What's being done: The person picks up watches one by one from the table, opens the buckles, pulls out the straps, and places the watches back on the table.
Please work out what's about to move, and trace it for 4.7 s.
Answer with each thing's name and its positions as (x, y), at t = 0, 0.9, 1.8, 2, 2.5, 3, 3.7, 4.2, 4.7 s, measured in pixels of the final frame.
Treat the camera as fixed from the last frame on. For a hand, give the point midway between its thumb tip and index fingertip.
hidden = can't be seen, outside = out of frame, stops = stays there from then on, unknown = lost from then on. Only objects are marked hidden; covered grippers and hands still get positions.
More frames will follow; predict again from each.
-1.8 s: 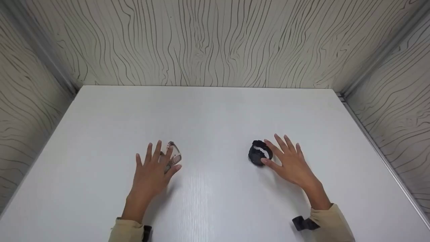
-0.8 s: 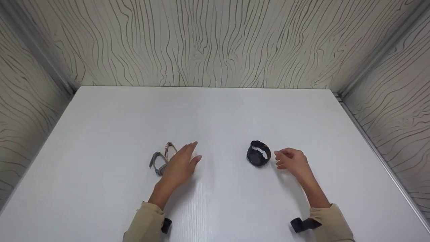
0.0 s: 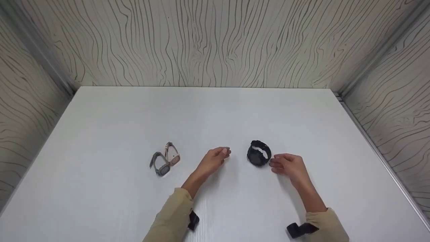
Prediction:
black sports watch: (259, 154) (259, 154) (256, 155) (254, 157) (249, 157) (243, 154) (230, 155) (227, 156) (226, 158)
left hand: (233, 155) (249, 155) (246, 158) (245, 159) (243, 160) (238, 156) (224, 154) (220, 155) (220, 159)
right hand: (280, 163) (279, 163) (275, 165) (274, 165) (269, 164) (263, 159) (252, 159) (247, 160) (246, 161)

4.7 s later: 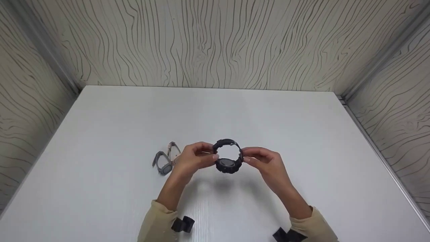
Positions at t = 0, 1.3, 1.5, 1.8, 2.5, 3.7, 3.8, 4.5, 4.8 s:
left hand: (222, 159) (226, 164) (226, 164) (227, 164) (229, 166) (236, 162) stops
right hand: (248, 162) (245, 162) (244, 162) (243, 162) (239, 161) (238, 162) (238, 162) (235, 165) (235, 168)

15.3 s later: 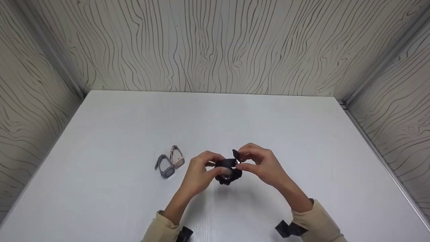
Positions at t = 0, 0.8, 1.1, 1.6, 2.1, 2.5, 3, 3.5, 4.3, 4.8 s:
left hand: (232, 170) (231, 170) (231, 170) (232, 171) (232, 171) (236, 168) (237, 168) (239, 167) stops
right hand: (241, 167) (245, 166) stops

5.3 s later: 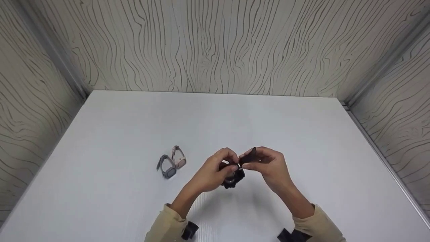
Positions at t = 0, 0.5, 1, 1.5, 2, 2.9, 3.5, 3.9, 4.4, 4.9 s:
left hand: (243, 171) (242, 169) (237, 169) stops

